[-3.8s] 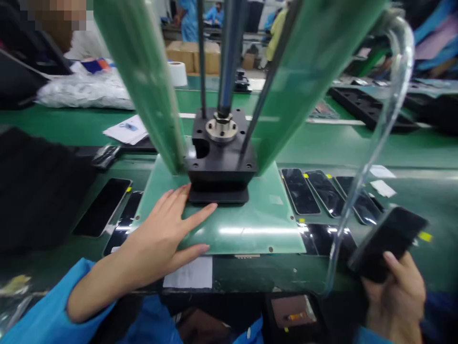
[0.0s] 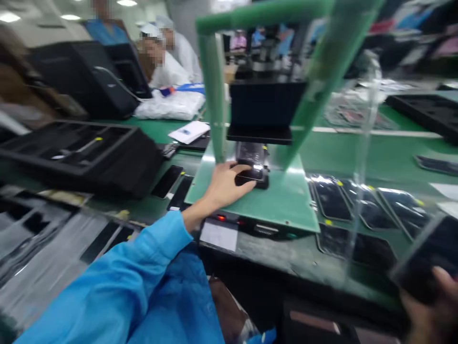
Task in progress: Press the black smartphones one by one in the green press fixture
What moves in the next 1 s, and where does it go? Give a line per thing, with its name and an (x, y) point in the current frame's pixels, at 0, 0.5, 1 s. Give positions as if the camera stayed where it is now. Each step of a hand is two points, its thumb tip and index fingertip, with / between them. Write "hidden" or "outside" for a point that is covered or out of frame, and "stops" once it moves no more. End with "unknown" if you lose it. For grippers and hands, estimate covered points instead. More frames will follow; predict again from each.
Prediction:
black smartphone with yellow tab: (250, 161) (218, 189) (148, 238)
left hand: (252, 181)/(249, 167) (208, 200)/(220, 191) (135, 250)/(149, 258)

